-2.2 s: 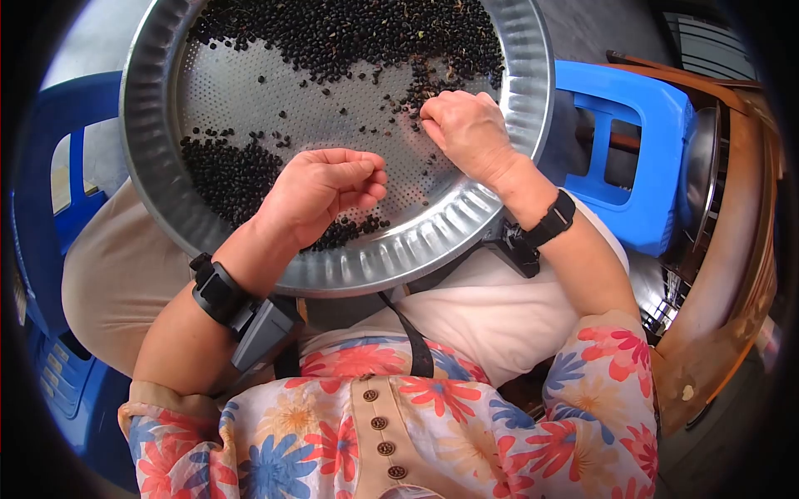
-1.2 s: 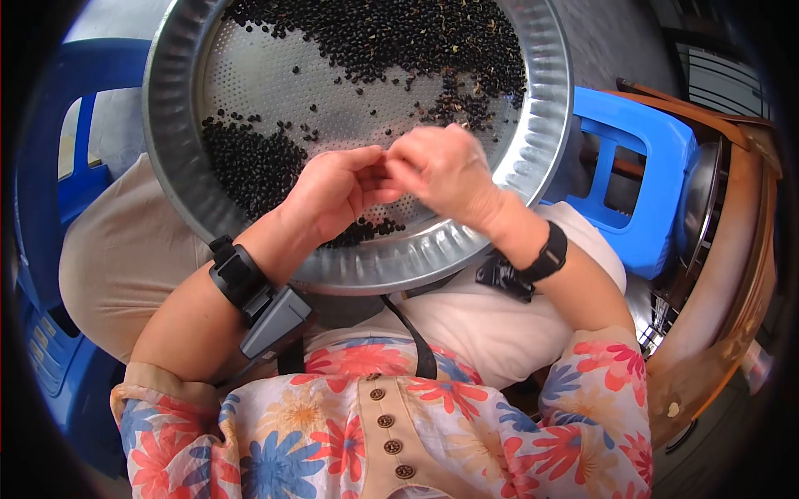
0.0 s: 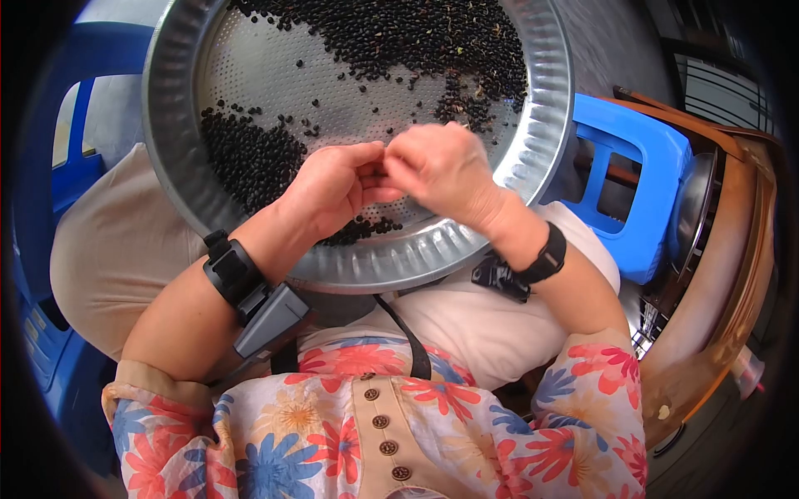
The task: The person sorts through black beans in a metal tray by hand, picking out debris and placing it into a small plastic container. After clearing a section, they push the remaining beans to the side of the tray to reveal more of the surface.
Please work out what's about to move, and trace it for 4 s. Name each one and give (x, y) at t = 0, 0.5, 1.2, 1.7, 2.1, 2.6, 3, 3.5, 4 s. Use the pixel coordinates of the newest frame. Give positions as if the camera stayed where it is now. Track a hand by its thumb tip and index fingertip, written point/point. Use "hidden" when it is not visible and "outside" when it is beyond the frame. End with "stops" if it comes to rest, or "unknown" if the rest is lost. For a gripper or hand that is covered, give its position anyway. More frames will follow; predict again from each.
handful of bad black beans and debris: (360, 176) (371, 177) (367, 196) (367, 197) (366, 187) (368, 188) (368, 183) (368, 184) hidden
left hand: (378, 147)/(399, 159) (381, 151)/(401, 165) (384, 170)/(402, 183) (387, 173)/(402, 186) (375, 159)/(397, 172) (378, 162)/(399, 176) (376, 159)/(399, 170) (384, 160)/(403, 172) unknown
right hand: (400, 155)/(408, 156) (421, 125)/(425, 124) (421, 131)/(424, 131) (419, 130)/(421, 127) (397, 162)/(407, 163) (436, 115)/(440, 115) (389, 182)/(400, 180) (452, 132)/(452, 131) (440, 123)/(444, 122)

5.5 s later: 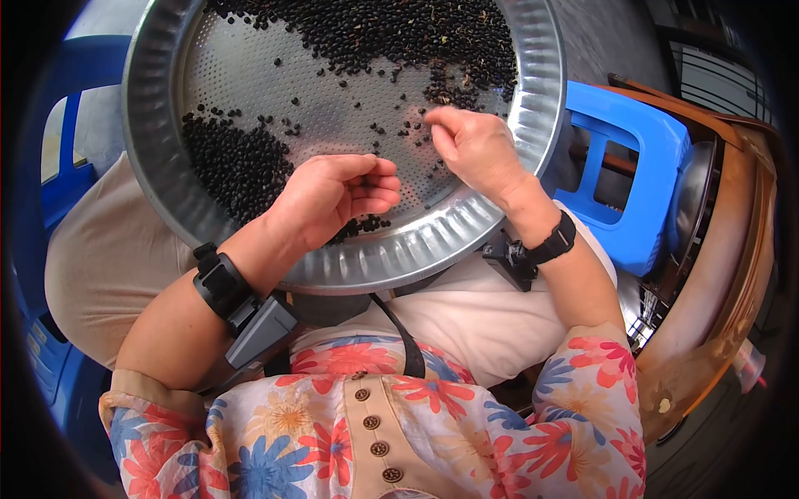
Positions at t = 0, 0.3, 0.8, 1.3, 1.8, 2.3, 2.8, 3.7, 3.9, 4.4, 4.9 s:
handful of bad black beans and debris: hidden (359, 184) (355, 183) (352, 182) (348, 180) (351, 181) (350, 182) (345, 177) (344, 175) (341, 176) (337, 166)
right hand: (440, 125)/(433, 120) (442, 114)/(435, 108) (432, 116)/(425, 108) (440, 103)/(440, 100) (381, 161)/(387, 162) (415, 121)/(412, 121) (430, 91)/(433, 87) (426, 87)/(431, 88) (388, 133)/(396, 137) (408, 72)/(412, 68) (398, 86)/(402, 83)

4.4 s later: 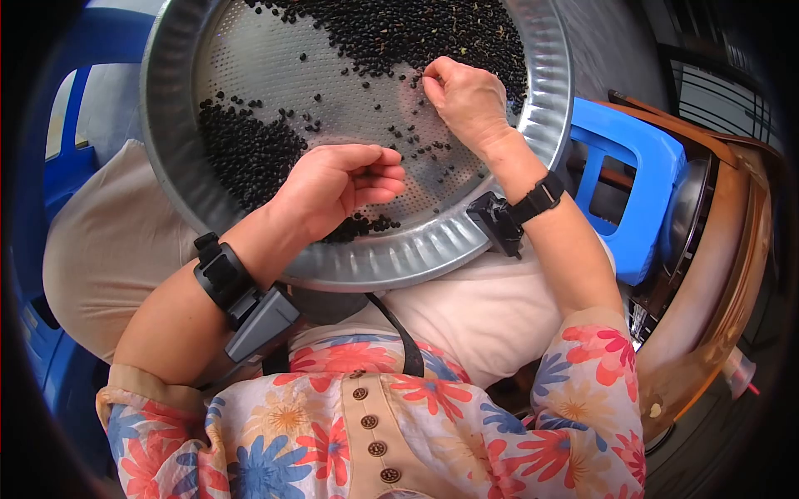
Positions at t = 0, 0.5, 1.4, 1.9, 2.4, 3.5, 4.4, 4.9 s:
right hand: (426, 78)/(430, 75) (419, 91)/(422, 88) (423, 79)/(424, 80) (421, 74)/(424, 74) (381, 163)/(386, 161) (455, 114)/(449, 112) (431, 124)/(437, 127) (439, 132)/(442, 130)

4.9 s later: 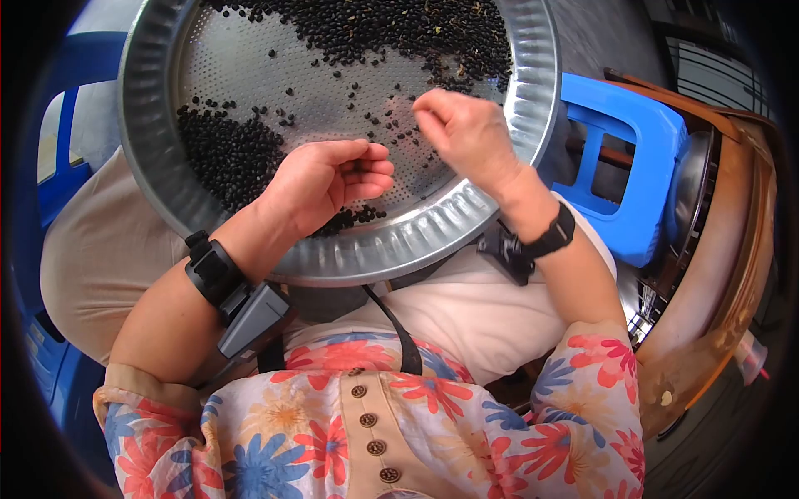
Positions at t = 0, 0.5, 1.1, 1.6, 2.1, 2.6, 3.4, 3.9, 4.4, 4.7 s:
handful of bad black beans and debris: (348, 167) (347, 165) (347, 169) (358, 206) (348, 183) (353, 204) (341, 173) stops
left hand: (360, 141)/(381, 155) (359, 140)/(381, 152) (362, 146)/(383, 159) (380, 181)/(395, 198) (365, 161)/(382, 175) (377, 180)/(391, 198) (349, 149)/(373, 158) (357, 147)/(378, 162) unknown
right hand: (419, 116)/(421, 114) (423, 107)/(429, 111) (402, 125)/(398, 124) (368, 134)/(374, 132) (380, 132)/(384, 131) (370, 133)/(373, 132) (361, 157)/(375, 162) (430, 92)/(437, 95) (417, 89)/(422, 90) (394, 116)/(403, 116)

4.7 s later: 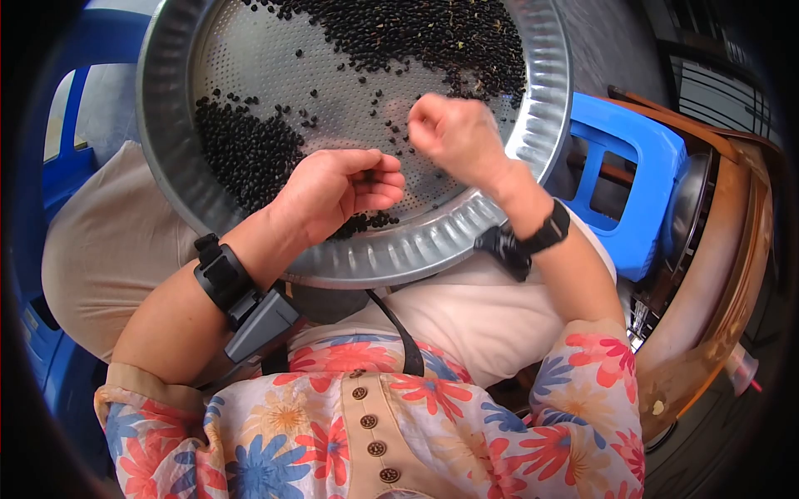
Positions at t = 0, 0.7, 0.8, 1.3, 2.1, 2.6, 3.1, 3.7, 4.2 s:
right hand: (414, 125)/(422, 126) (430, 111)/(434, 100) (430, 107)/(435, 99) (433, 100)/(436, 99) (423, 115)/(428, 116) (415, 171)/(405, 153) (465, 121)/(458, 116) (457, 105)/(460, 98) (446, 116)/(446, 119)

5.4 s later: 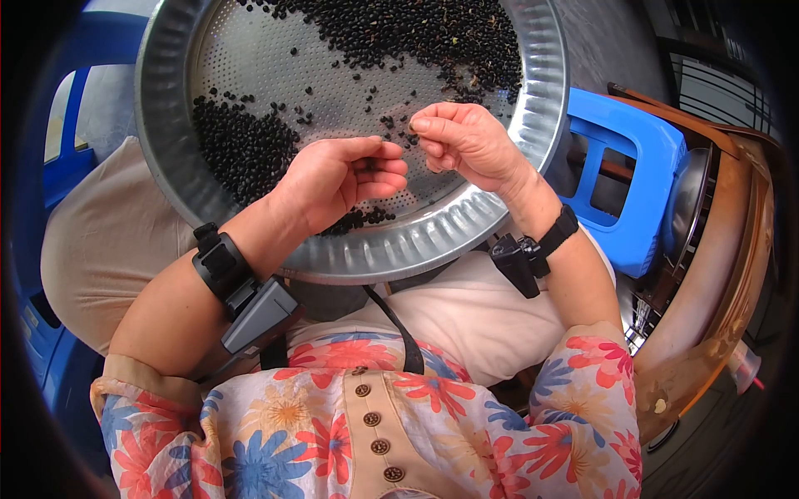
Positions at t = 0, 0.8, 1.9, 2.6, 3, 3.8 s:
right hand: (421, 121)/(415, 131) (464, 98)/(465, 91) (393, 168)/(407, 168) (447, 107)/(450, 98) (443, 103)/(447, 104) (431, 102)/(435, 100)

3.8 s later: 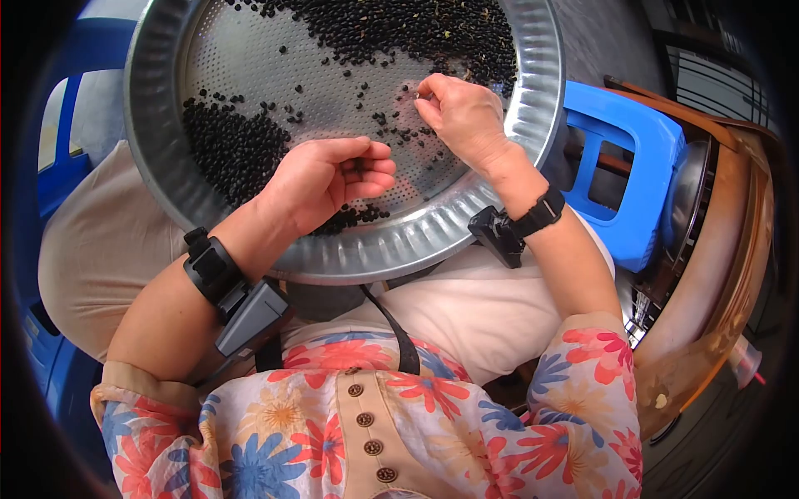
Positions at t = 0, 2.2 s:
right hand: (423, 97)/(427, 95) (458, 108)/(462, 109)

